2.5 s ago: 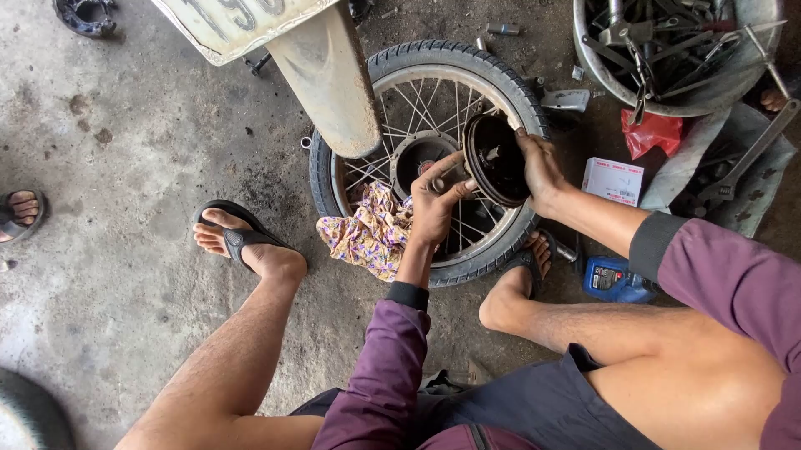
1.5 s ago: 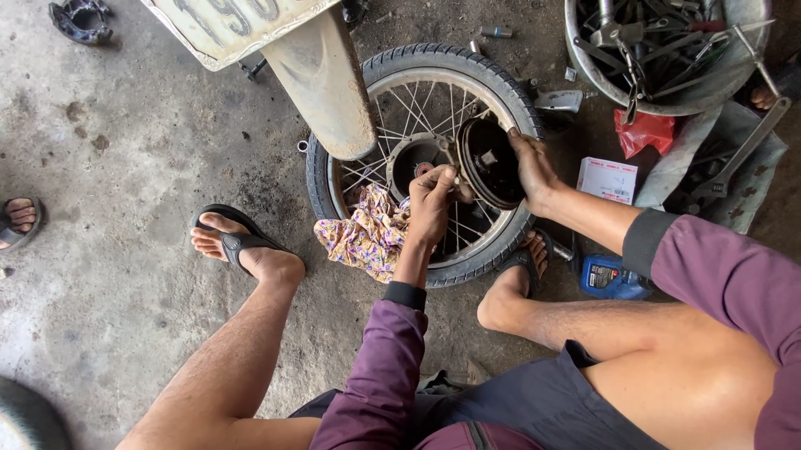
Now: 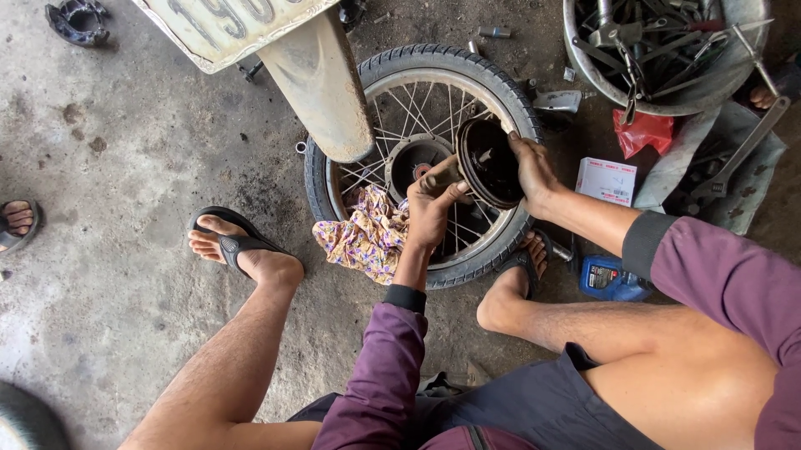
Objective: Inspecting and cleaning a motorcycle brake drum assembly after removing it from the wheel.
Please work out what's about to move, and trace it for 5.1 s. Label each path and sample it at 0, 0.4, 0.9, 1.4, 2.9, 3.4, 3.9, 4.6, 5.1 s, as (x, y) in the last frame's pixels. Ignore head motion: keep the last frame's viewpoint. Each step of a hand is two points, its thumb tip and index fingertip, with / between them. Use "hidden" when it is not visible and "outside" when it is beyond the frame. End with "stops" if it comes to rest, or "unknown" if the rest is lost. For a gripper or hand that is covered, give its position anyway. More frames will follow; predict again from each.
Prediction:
dark round brake backing plate: (488, 164) (487, 164) (487, 165) (491, 161) (487, 166) (487, 160) (475, 156) (453, 155) (450, 160)
left hand: (468, 183)/(462, 164) (470, 186)/(462, 176) (468, 189)/(454, 163) (464, 180)/(460, 170) (443, 168)/(452, 176) (445, 162)/(456, 176) (428, 161)/(438, 159) (407, 160)/(417, 161) (405, 165)/(415, 169)
right hand: (503, 130)/(495, 151) (497, 131)/(491, 150) (494, 128)/(488, 152) (496, 126)/(488, 150) (519, 135)/(521, 152) (519, 126)/(518, 145) (523, 104)/(499, 117) (496, 129)/(493, 126) (491, 148)/(482, 132)

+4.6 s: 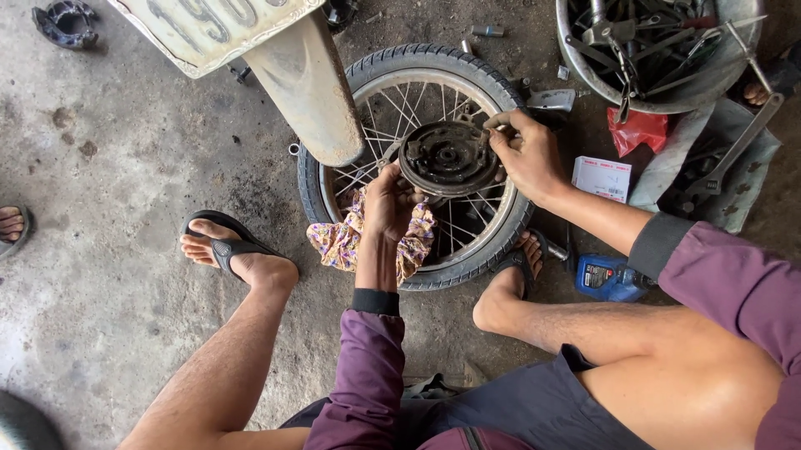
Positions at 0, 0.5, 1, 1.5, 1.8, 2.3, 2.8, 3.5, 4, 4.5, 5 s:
dark round brake backing plate: (448, 157) (445, 163) (460, 174) (464, 170) (452, 155) stops
floral patterned rag: (350, 239) (350, 239) (350, 239) (350, 239) (350, 239) (369, 238) (330, 295) (316, 290) stops
white and red Yamaha parts box: (601, 179) (601, 179) (601, 179) (601, 179) (601, 179) (601, 179) (606, 179) (522, 188) (532, 188) (526, 189) (562, 186)
left hand: (401, 164)/(411, 165) (400, 168)/(410, 172) (418, 168)/(427, 177) (433, 164)/(436, 171) (406, 171)/(396, 160) (403, 246)/(403, 229) (357, 264)/(347, 277) (520, 201)/(499, 176) (507, 201)/(501, 179) (480, 193)/(486, 190) (475, 193)/(485, 182)
right hand: (491, 132)/(488, 129) (486, 151)/(477, 135) (483, 159)/(492, 157) (485, 165)/(500, 162) (497, 137)/(508, 134) (588, 177)/(620, 161) (577, 179)/(635, 168) (521, 188)/(536, 160) (536, 190)/(558, 163) (544, 177)/(526, 185) (590, 180)/(592, 189)

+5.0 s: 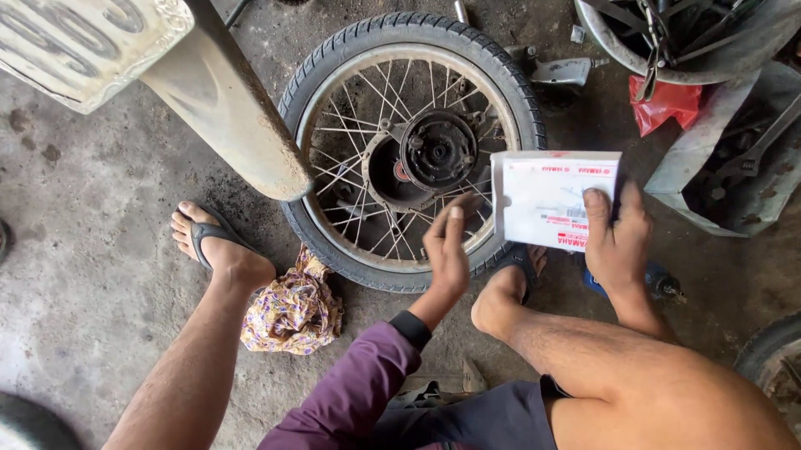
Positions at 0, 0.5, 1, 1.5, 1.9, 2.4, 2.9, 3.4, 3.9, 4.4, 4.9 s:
white and red Yamaha parts box: (559, 200) (518, 210) (523, 205) (545, 194) (624, 184) (593, 194) stops
silver brake shoe pair with springs: hidden hidden hidden hidden (478, 179) (486, 224) (507, 220) (491, 200) (481, 219) (495, 203) (469, 199)
left hand: (456, 208)/(470, 192) (459, 182)/(487, 191) (477, 193)/(479, 186) (504, 192)/(499, 194) (447, 176)/(447, 183) (490, 201)/(486, 200) (486, 227)/(486, 216) (483, 221)/(482, 196) (464, 216)/(469, 199) (481, 217)/(477, 203) (471, 210)/(457, 200)
right hand: (594, 190)/(597, 197) (539, 197)/(554, 188) (562, 183)/(553, 192) (583, 180)/(573, 190) (674, 168)/(658, 171) (491, 213)/(489, 186) (515, 209)/(516, 201) (502, 193)/(500, 195) (489, 187)/(483, 179) (498, 185)/(502, 172) (476, 208)/(483, 189)

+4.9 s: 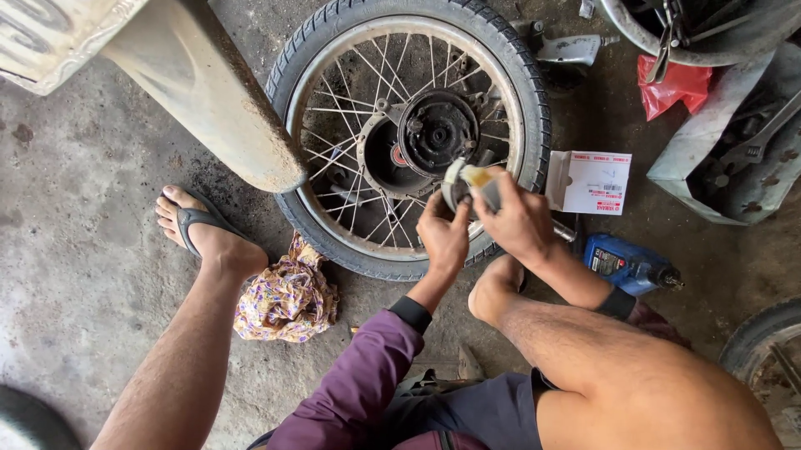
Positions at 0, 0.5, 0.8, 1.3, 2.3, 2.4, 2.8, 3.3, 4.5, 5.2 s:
silver brake shoe pair with springs: (471, 188) (429, 151) (433, 143) (433, 152) (474, 175) (476, 176) (481, 175) (482, 175) (507, 279) (512, 279)
left hand: (473, 199)/(458, 188) (433, 175)/(420, 163) (434, 175)/(413, 163) (432, 182)/(405, 157) (453, 203)/(451, 174) (454, 202)/(453, 173) (459, 199)/(456, 169) (465, 199)/(462, 163) (472, 321)/(491, 301) (483, 314)/(484, 304)
right hand: (477, 196)/(485, 177) (433, 152)/(433, 127) (437, 139)/(445, 116) (425, 147)/(434, 127) (471, 165)/(483, 149) (472, 166)/(483, 152) (483, 161)/(495, 144) (479, 166)/(492, 150) (539, 343)/(508, 302) (538, 318)/(518, 305)

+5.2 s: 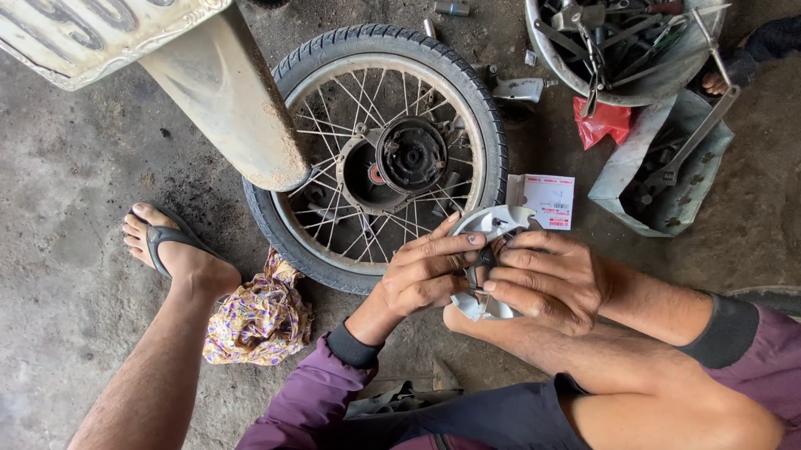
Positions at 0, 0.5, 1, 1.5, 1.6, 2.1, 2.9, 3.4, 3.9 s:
silver brake shoe pair with springs: (492, 260) (485, 250) (494, 220) (487, 217) (487, 218) (488, 222) (488, 216) (500, 210) (514, 199)
left hand: (470, 287)/(471, 279) (454, 294)/(456, 271) (480, 231)/(472, 204) (472, 200)/(476, 199) (469, 201)/(469, 195) (478, 206)/(475, 205) (485, 199)/(472, 205) (482, 217)/(478, 197) (478, 221)/(482, 202)
right hand: (514, 296)/(497, 286) (497, 296)/(482, 264) (497, 218)/(494, 208) (485, 196)/(481, 195) (484, 197)/(481, 197) (489, 201)/(485, 197) (488, 198)/(486, 195) (499, 195)/(498, 191) (512, 185)/(512, 179)

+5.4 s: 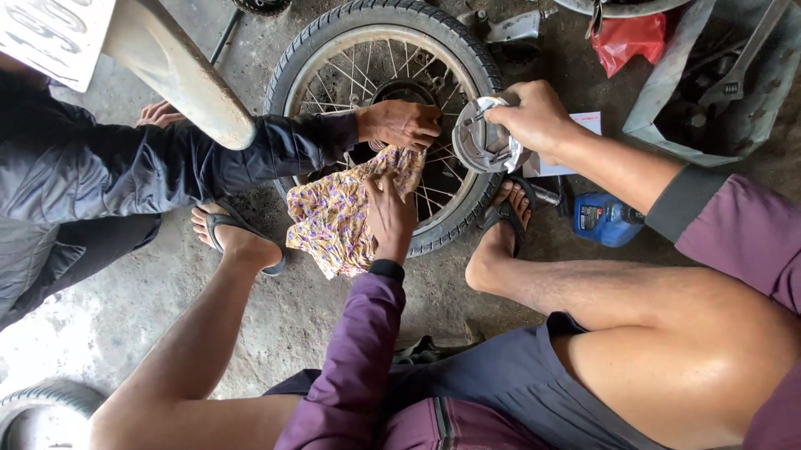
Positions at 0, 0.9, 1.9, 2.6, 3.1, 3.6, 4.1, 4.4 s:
dark round brake backing plate: (404, 98) (404, 98) (404, 98) (404, 98) (404, 98) (398, 115) (399, 120) (382, 139)
silver brake shoe pair with springs: (487, 135) (493, 146) (408, 131) (391, 121) (388, 119) (391, 119) (389, 119) (377, 126)
left hand: (402, 191)/(391, 175) (429, 196)/(419, 184) (411, 150)/(402, 147) (395, 133)/(389, 136) (392, 135)/(383, 144) (395, 137)/(372, 148) (387, 135)/(371, 135) (362, 135)/(345, 139)
right hand: (490, 119)/(487, 114) (493, 127)/(498, 123) (402, 125)/(405, 113) (393, 118)/(389, 107) (388, 117)/(383, 100) (390, 112)/(394, 101) (384, 113)/(392, 98) (374, 125)/(386, 115)

